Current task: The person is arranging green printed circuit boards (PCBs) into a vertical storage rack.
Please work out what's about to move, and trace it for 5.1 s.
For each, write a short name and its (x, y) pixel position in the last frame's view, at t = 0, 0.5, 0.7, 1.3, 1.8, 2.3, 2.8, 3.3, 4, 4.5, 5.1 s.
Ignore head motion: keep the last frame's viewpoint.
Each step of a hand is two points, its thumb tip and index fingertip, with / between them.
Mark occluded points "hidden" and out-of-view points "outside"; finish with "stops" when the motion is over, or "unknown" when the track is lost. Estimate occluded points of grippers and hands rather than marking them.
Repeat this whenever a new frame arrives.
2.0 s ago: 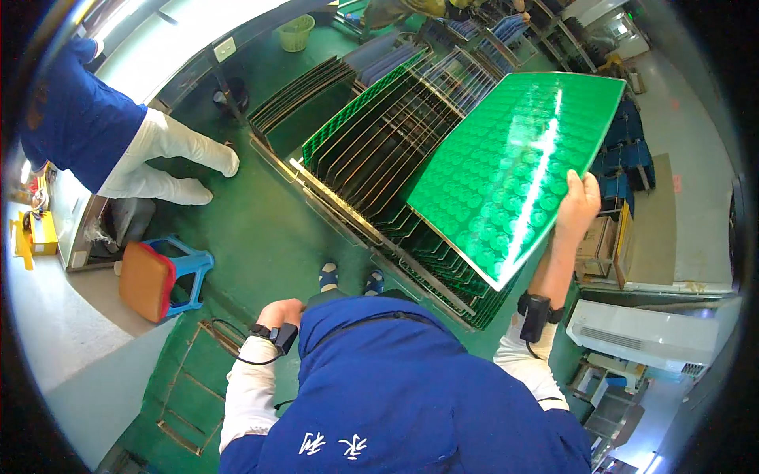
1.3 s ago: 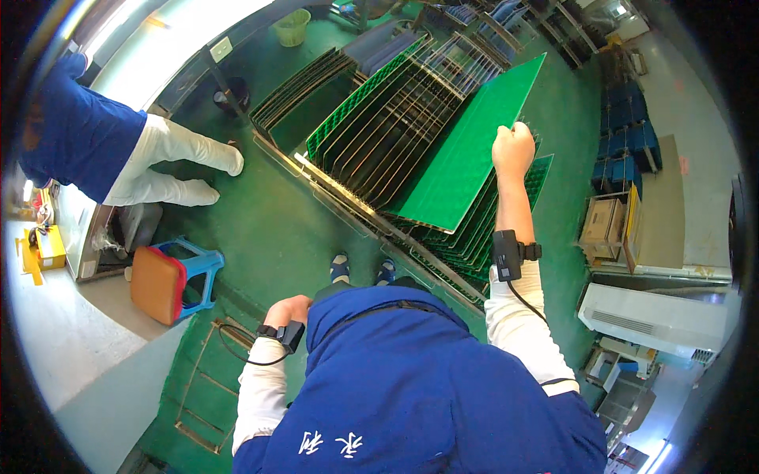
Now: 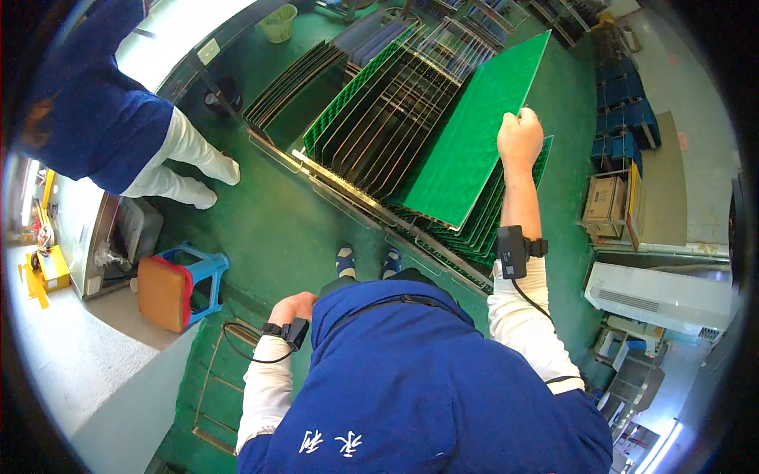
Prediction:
green printed circuit board: (473, 135) (474, 135) (469, 131) (467, 132) (469, 130) (468, 132) (471, 136) (466, 129) (452, 139) (451, 160) hidden
left hand: (325, 317)/(319, 309) (325, 314)/(319, 307) (322, 315)/(318, 306) (320, 312)/(316, 304) (321, 310)/(315, 304) (321, 309)/(313, 305) (320, 308)/(313, 304) (319, 311)/(313, 306) (325, 311)/(318, 304) (326, 308)/(318, 304) (331, 301)/(322, 297)
right hand: (512, 117)/(515, 125) (508, 115)/(511, 124) (504, 113)/(507, 120) (507, 113)/(510, 118) (506, 112)/(508, 116) (504, 117)/(506, 121) (505, 125)/(507, 130) (491, 115)/(494, 118) (460, 107)/(473, 113) (462, 182)/(466, 188) (513, 245)/(513, 251)

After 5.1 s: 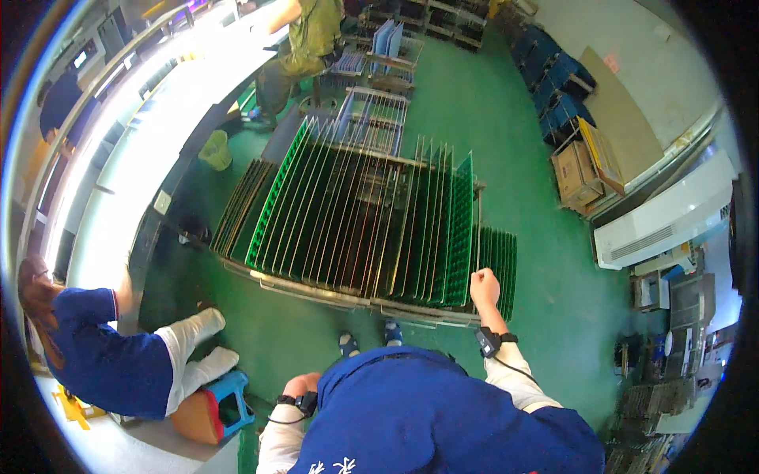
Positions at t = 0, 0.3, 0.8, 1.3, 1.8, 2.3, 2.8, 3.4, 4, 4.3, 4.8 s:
left hand: (328, 386)/(322, 385) (325, 382)/(320, 382) (322, 386)/(322, 383) (339, 394)/(335, 394) (344, 399)/(341, 398) (343, 401)/(340, 398) (339, 400)/(341, 397) (338, 402)/(339, 397) (337, 411)/(338, 400) (324, 410)/(326, 400) (319, 407)/(320, 400)
right hand: (474, 273)/(478, 277) (465, 265)/(478, 260) (456, 254)/(459, 257) (465, 248)/(464, 256) (461, 248)/(467, 244) (460, 249)/(467, 244) (460, 248)/(467, 243) (461, 249)/(468, 245) (458, 251)/(463, 249) stops

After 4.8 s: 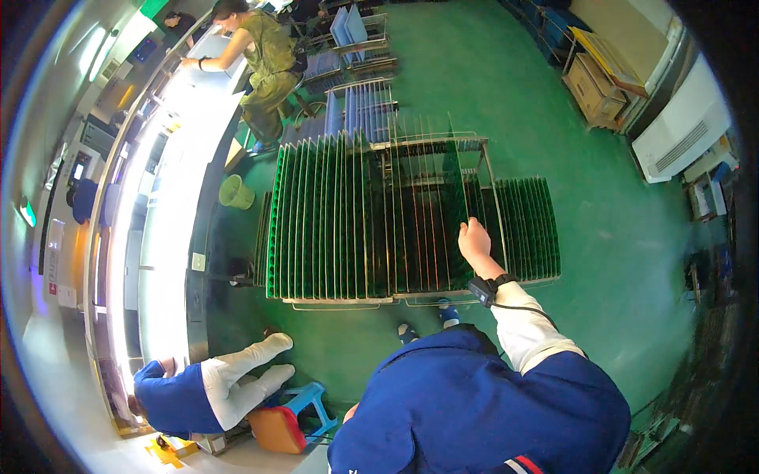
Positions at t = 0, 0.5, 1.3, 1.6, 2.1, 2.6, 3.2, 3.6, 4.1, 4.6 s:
green printed circuit board: (455, 204) (460, 200) (469, 191) (485, 170) (492, 107) (362, 160) (317, 214) (316, 228) (336, 226) (341, 225)
left hand: (370, 405)/(372, 398) (368, 400)/(369, 393) (373, 393)/(373, 387) (375, 387)/(373, 384) (374, 382)/(371, 382) (372, 386)/(371, 387) (370, 389)/(368, 388) stops
right hand: (463, 225)/(471, 222) (466, 223)/(473, 226) (490, 211)/(496, 218) (532, 208)/(535, 218) (605, 196)/(596, 181) (487, 193)/(476, 184) (419, 225)/(418, 242) (374, 202)/(384, 220) (365, 202)/(382, 212) (363, 204)/(376, 211)

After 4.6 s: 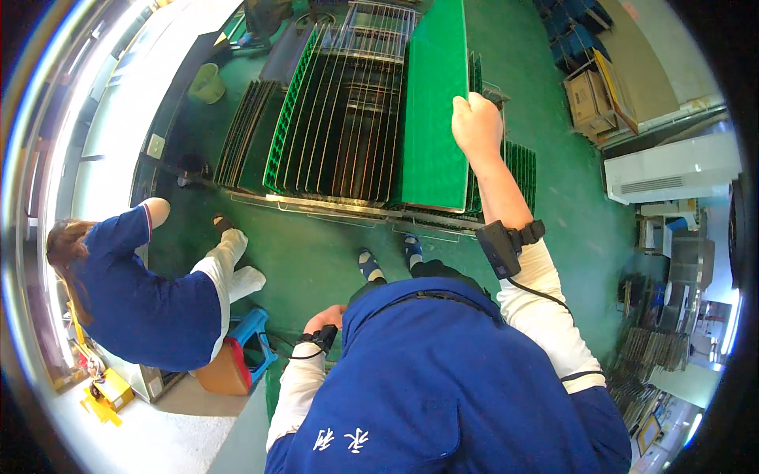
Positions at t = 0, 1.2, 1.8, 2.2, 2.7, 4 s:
green printed circuit board: (436, 109) (429, 103) (421, 97) (395, 111) (393, 118) hidden
left hand: (354, 322)/(351, 314) (353, 318)/(345, 312) (346, 319)/(343, 312) (341, 318)/(342, 311) (342, 315)/(340, 308) (360, 307)/(351, 306)
right hand: (461, 100)/(464, 112) (444, 103)/(446, 110) (420, 102)/(424, 109) (407, 109)/(408, 115) (401, 112)/(408, 122) (483, 169)/(488, 177)

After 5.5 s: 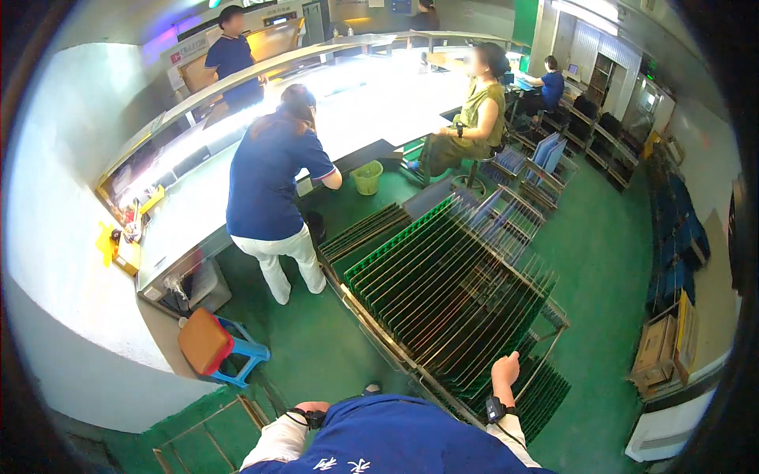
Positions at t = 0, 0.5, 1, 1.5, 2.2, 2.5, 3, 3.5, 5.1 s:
green printed circuit board: (516, 335) (516, 335) (516, 335) (516, 335) (516, 335) (516, 335) (516, 335) (516, 335) (549, 332)
left hand: (337, 417)/(333, 416) (337, 420)/(333, 421) (336, 419)/(329, 419) (332, 416)/(326, 414) (323, 415)/(323, 410) (324, 419)/(324, 414) (350, 389)/(351, 384) (409, 361)/(407, 356) (333, 391)/(330, 387)
right hand: (506, 357)/(513, 355) (509, 358)/(516, 357) (509, 359)/(516, 357) (506, 357)/(512, 359) (505, 357)/(508, 361) (505, 351)/(508, 357) (503, 351)/(505, 356) (502, 353)/(504, 354) (573, 345)/(574, 345)

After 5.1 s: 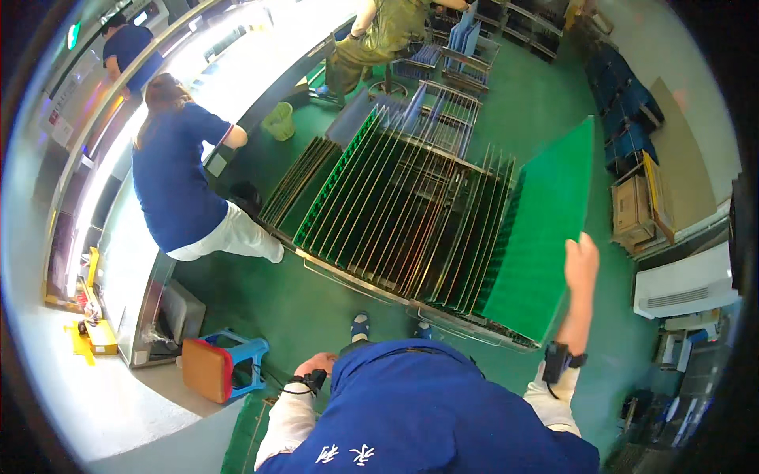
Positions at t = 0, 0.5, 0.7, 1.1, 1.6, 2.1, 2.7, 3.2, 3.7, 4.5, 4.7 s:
green printed circuit board: (542, 232) (586, 199) (536, 178) (424, 171) (381, 188) (379, 194) (374, 196) (376, 191) (386, 185) (385, 188) (374, 195)
left hand: (342, 363)/(338, 359) (331, 348)/(331, 340) (328, 347)/(332, 340) (321, 350)/(324, 344) (316, 350)/(321, 342) (315, 351)/(318, 345) (314, 352)/(318, 342) stops
right hand: (572, 241)/(572, 239) (677, 281)/(680, 259) (664, 275)/(678, 252) (534, 186)/(530, 163) (456, 172)/(450, 166) (406, 176)/(412, 186) (398, 178)/(405, 187) (397, 180)/(404, 189) (403, 177)/(408, 183) (390, 172)/(401, 182) (382, 173)/(392, 185)

